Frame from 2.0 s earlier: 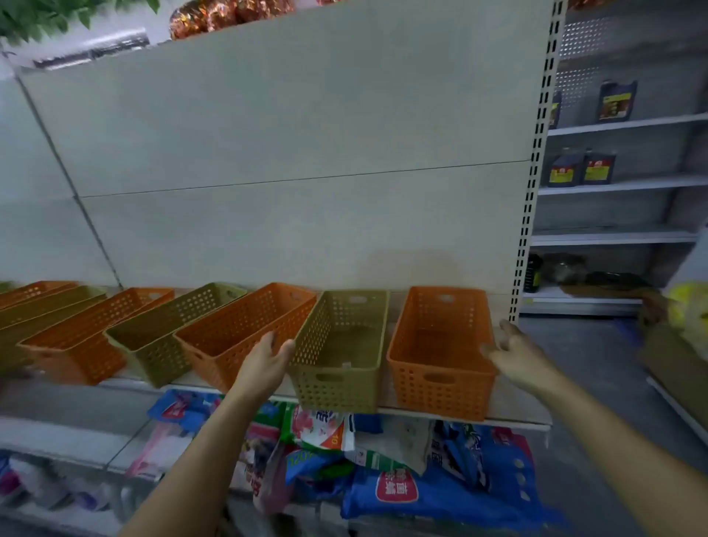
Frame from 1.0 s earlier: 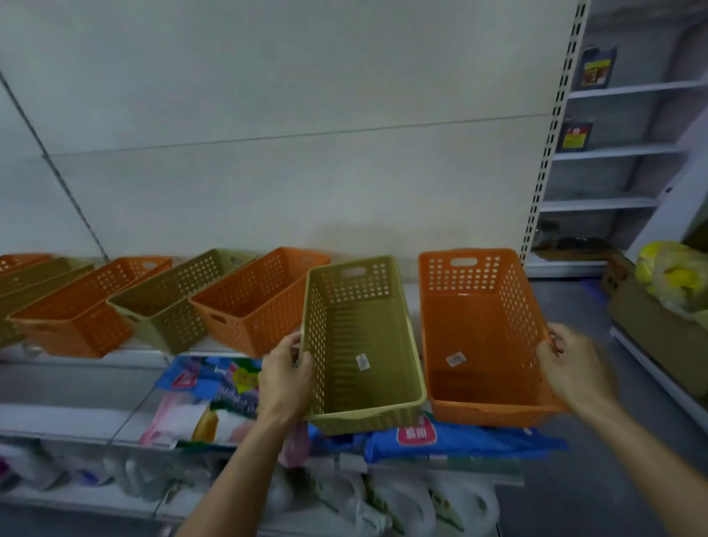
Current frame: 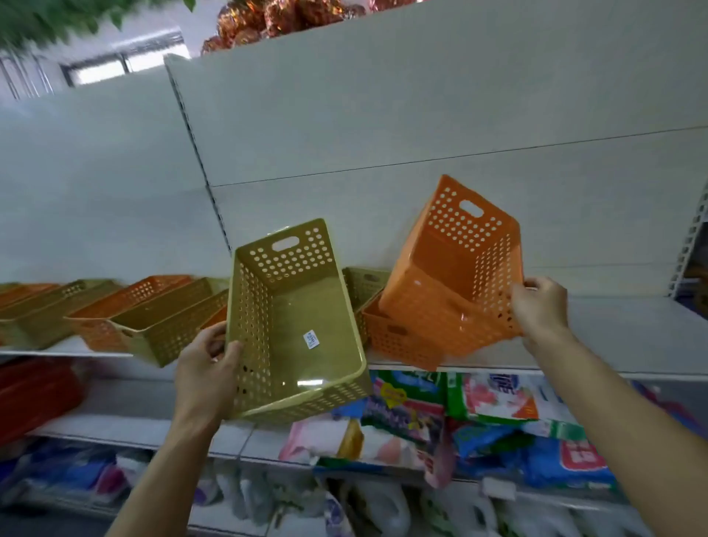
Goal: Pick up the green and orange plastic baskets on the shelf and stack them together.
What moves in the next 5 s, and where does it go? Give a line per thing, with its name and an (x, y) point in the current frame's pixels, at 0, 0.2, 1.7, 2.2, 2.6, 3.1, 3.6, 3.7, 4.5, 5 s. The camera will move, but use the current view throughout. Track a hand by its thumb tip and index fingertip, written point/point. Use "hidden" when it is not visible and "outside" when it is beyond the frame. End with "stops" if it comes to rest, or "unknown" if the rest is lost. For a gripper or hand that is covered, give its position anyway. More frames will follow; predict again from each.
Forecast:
orange plastic basket: (456, 269) (446, 253) (497, 288) stops
green plastic basket: (297, 321) (283, 300) (343, 287) (367, 314) stops
orange plastic basket: (216, 318) (216, 318) (216, 318) (216, 318) (216, 318) (216, 318) (244, 317) (240, 316) (273, 328) (423, 283)
green plastic basket: (171, 319) (171, 319) (171, 319) (171, 319) (171, 319) (171, 319) (203, 331) (202, 331) (229, 318) (306, 265)
left hand: (238, 343)/(235, 323) (225, 315)/(223, 297) (294, 281)/(302, 278) (302, 309)/(309, 295) (201, 321)/(201, 305) (172, 314)/(178, 309) (143, 323)/(154, 313) (138, 325)/(149, 313) (125, 333)/(135, 308) (209, 288)/(219, 265)
right hand: (511, 285)/(505, 287) (472, 281)/(473, 282) (340, 328)/(330, 318) (354, 321)/(340, 306) (258, 320)/(254, 304) (261, 316)/(276, 303) (266, 315)/(269, 316) (262, 318)/(268, 313) (295, 331)/(301, 301) (450, 282)/(468, 255)

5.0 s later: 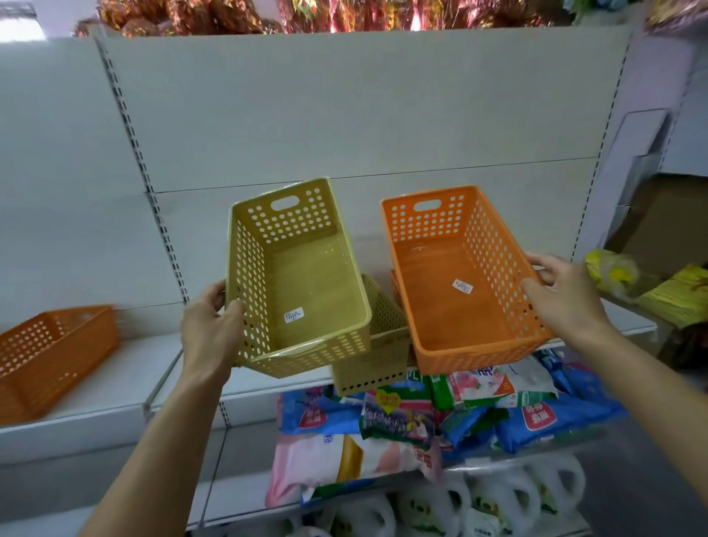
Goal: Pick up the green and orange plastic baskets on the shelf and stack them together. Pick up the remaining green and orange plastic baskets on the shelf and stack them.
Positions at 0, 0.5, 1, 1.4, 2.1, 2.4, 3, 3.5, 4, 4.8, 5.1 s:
orange plastic basket: (462, 279) (450, 250) (441, 288) stops
green plastic basket: (297, 277) (329, 241) (347, 272) (355, 292) (345, 295) stops
orange plastic basket: (50, 360) (50, 360) (50, 360) (50, 360) (50, 360) (50, 360) (50, 360) (50, 360) (21, 379) (4, 381) (50, 402)
left hand: (238, 306)/(243, 278) (291, 260)/(290, 239) (315, 276)/(319, 259) (323, 292)/(334, 287) (248, 437)/(232, 422) outside outside outside outside outside outside
right hand: (519, 271)/(514, 249) (493, 248)/(493, 237) (453, 244)/(451, 239) (405, 284)/(391, 268) (311, 408)/(295, 386) (125, 512)/(116, 491) outside outside/(29, 339) outside/(12, 345) outside outside/(2, 402)

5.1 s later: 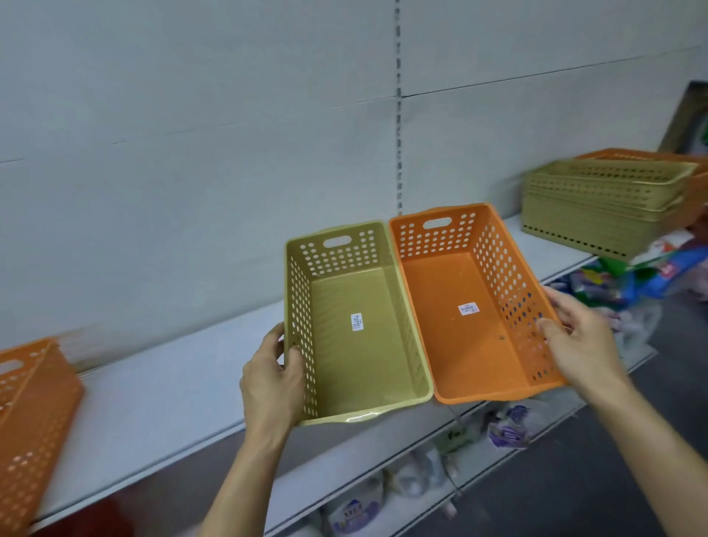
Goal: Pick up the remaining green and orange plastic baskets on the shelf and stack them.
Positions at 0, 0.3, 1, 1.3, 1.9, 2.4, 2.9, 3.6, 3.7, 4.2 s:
orange plastic basket: (476, 304) (642, 300) outside outside (682, 118) (669, 156) stops
green plastic basket: (354, 323) (504, 312) (670, 183) (668, 134) (629, 124) (617, 149) (605, 178) stops
left hand: (304, 350)/(305, 322) (471, 335)/(469, 308) (680, 181)/(663, 163) (681, 137)/(668, 120) (669, 121)/(647, 110) (656, 140)/(640, 134) (668, 167)/(634, 165) (576, 395)/(538, 383) (528, 426)/(491, 412) (111, 523)/(77, 505)
right hand: (554, 325)/(542, 285) outside outside outside outside outside outside/(697, 157) (589, 352)/(556, 340) (542, 374)/(511, 362) (203, 422)/(174, 417)

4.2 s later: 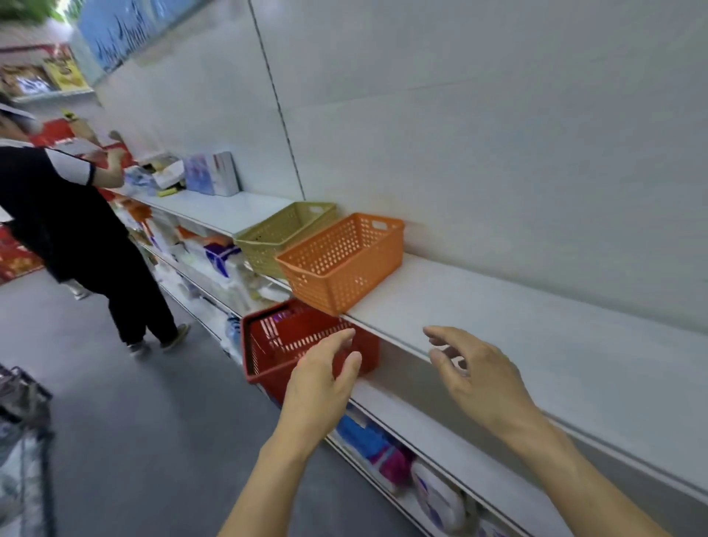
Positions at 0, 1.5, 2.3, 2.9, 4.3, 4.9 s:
orange plastic basket: (343, 260) (399, 274) outside hidden hidden hidden
green plastic basket: (279, 233) (313, 236) (617, 426) hidden hidden hidden
left hand: (351, 346)/(349, 322) (288, 225)/(296, 215) (522, 362)/(558, 338) unknown
right hand: (425, 343)/(413, 322) (397, 260)/(406, 239) unknown

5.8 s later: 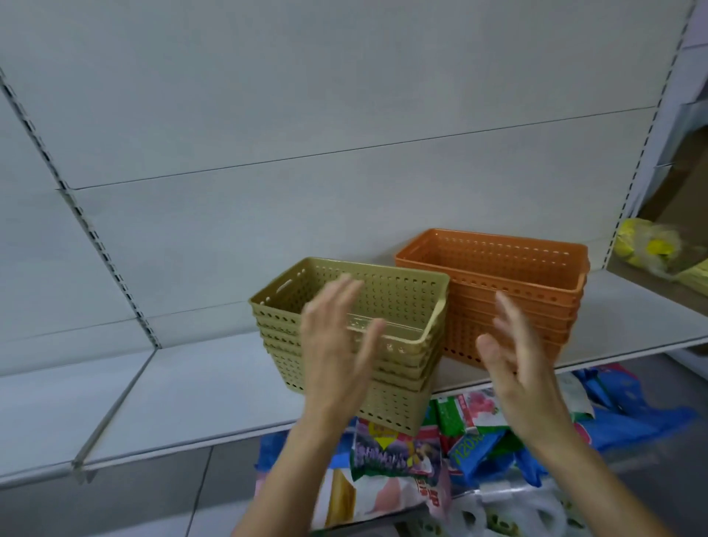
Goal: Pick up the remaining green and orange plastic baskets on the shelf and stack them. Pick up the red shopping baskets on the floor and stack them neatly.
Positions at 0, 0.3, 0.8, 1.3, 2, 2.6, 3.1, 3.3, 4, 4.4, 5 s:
orange plastic basket: (487, 338) (487, 338) (487, 338) (487, 338) (487, 338) (602, 320) outside outside (667, 306) hidden hidden
green plastic basket: (371, 399) (351, 396) (338, 364) (459, 215) (476, 267) (587, 267) (675, 240) (687, 239) (654, 226) hidden hidden
orange plastic basket: (498, 266) (498, 266) (498, 266) (498, 266) (498, 266) (605, 273) (704, 243) outside (654, 244) hidden hidden
green plastic basket: (354, 304) (346, 301) (326, 266) (467, 87) (490, 197) (613, 185) (703, 159) outside (648, 176) hidden hidden
left hand: (365, 317)/(335, 283) (287, 330)/(279, 308) (252, 298)/(251, 275) (380, 143)/(366, 129) (419, 256)/(391, 247) (587, 248)/(546, 236) (701, 267)/(637, 231) (697, 271)/(652, 232) (514, 494)/(474, 455) outside outside
right hand: (474, 340)/(490, 293) (378, 377)/(438, 319) (372, 338)/(419, 290) (521, 155)/(599, 103) (542, 241)/(590, 192) (630, 242)/(641, 201) (700, 223)/outside (707, 220)/outside (534, 471)/(515, 436) outside outside

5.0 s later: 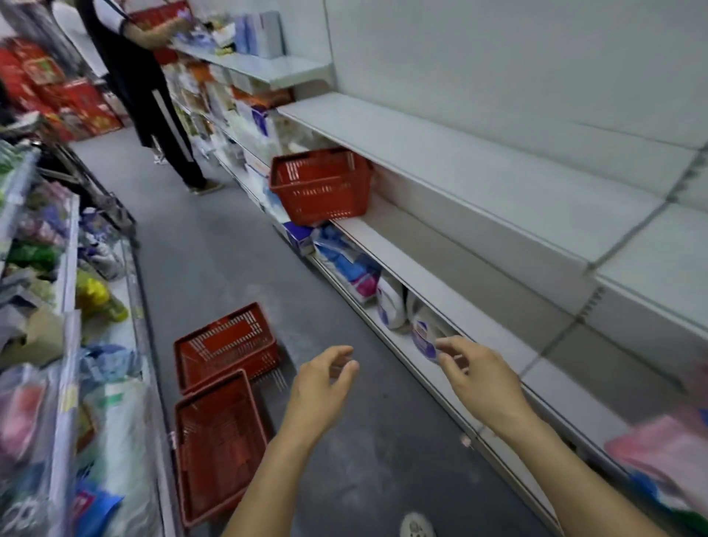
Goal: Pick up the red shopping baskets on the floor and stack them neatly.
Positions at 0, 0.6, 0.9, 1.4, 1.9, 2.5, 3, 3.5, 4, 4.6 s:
red shopping basket: (322, 185) (322, 185) (322, 185) (324, 186) (309, 224) (255, 298) (240, 377) (239, 450) (258, 475) (258, 475)
left hand: (350, 354)/(350, 342) (267, 204)/(270, 204) (268, 179)/(265, 179) (275, 186)/(270, 178) (249, 213)/(235, 209) (186, 301)/(167, 307) (184, 410)/(158, 421) (205, 469)/(185, 490) (205, 412)/(194, 416) (187, 363)/(171, 368)
right hand: (434, 346)/(425, 337) (321, 193)/(317, 188) (316, 179)/(312, 174) (323, 179)/(318, 172) (335, 177)/(339, 166) (263, 222)/(264, 218) (218, 291)/(211, 287) (203, 355)/(191, 354) (224, 340)/(217, 338) (250, 318)/(259, 308)

